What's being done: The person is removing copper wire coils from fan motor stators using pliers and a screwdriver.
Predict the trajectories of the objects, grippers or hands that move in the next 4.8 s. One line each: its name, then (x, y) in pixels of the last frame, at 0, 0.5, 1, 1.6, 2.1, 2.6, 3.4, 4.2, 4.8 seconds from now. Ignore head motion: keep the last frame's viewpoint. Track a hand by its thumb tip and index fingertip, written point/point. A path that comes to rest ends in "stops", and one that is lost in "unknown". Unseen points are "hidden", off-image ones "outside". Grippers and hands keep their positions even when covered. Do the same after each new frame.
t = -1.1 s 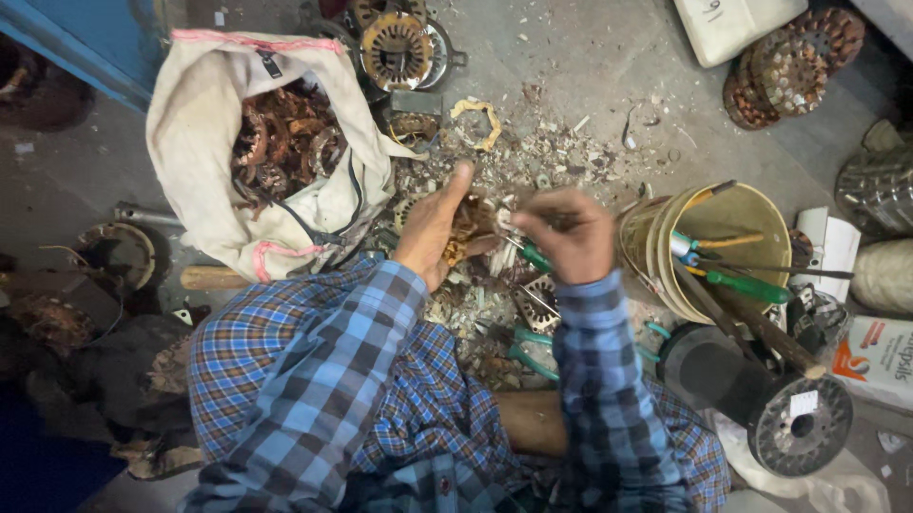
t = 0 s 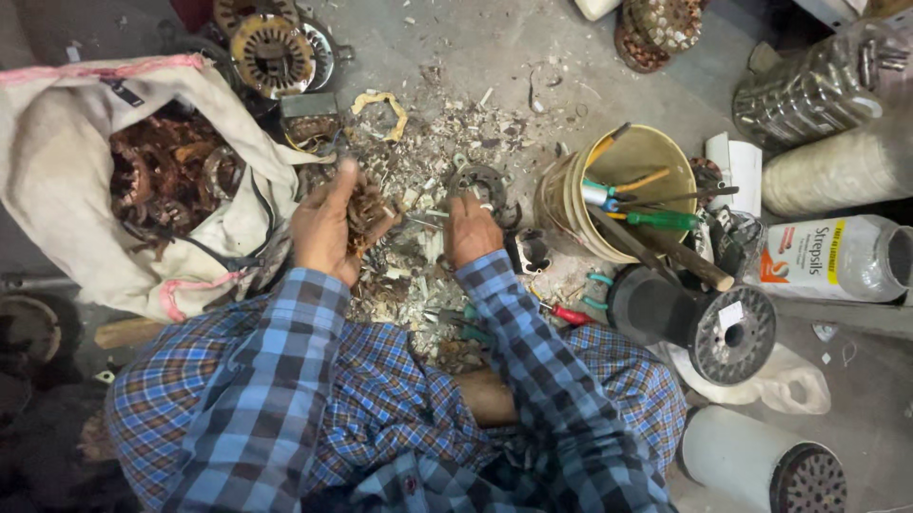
white cloth sack with pink trim: (150, 185) (150, 185) (150, 185) (150, 185) (150, 185) (150, 185) (150, 185) (138, 211) (131, 214)
bundle of copper wire coils: (367, 217) (373, 223) (407, 240) (381, 220) (376, 213) (386, 215) (124, 215) hidden hidden
small clump of copper wire scraps: hidden hidden hidden (529, 216) (519, 222) (508, 229) (346, 242) hidden hidden
left hand: (350, 164)/(361, 182) (365, 172)/(367, 189) (409, 193)/(421, 203) (369, 177)/(379, 187) (353, 172)/(366, 184) (355, 164)/(385, 179) (166, 204)/(131, 163) outside outside
right hand: (452, 217)/(452, 205) (442, 219)/(442, 206) (470, 199)/(483, 186) (522, 226)/(533, 198) (517, 222)/(520, 221) (524, 205)/(512, 202) (371, 195)/(346, 199) (256, 145)/(278, 140) (242, 169)/(262, 157)

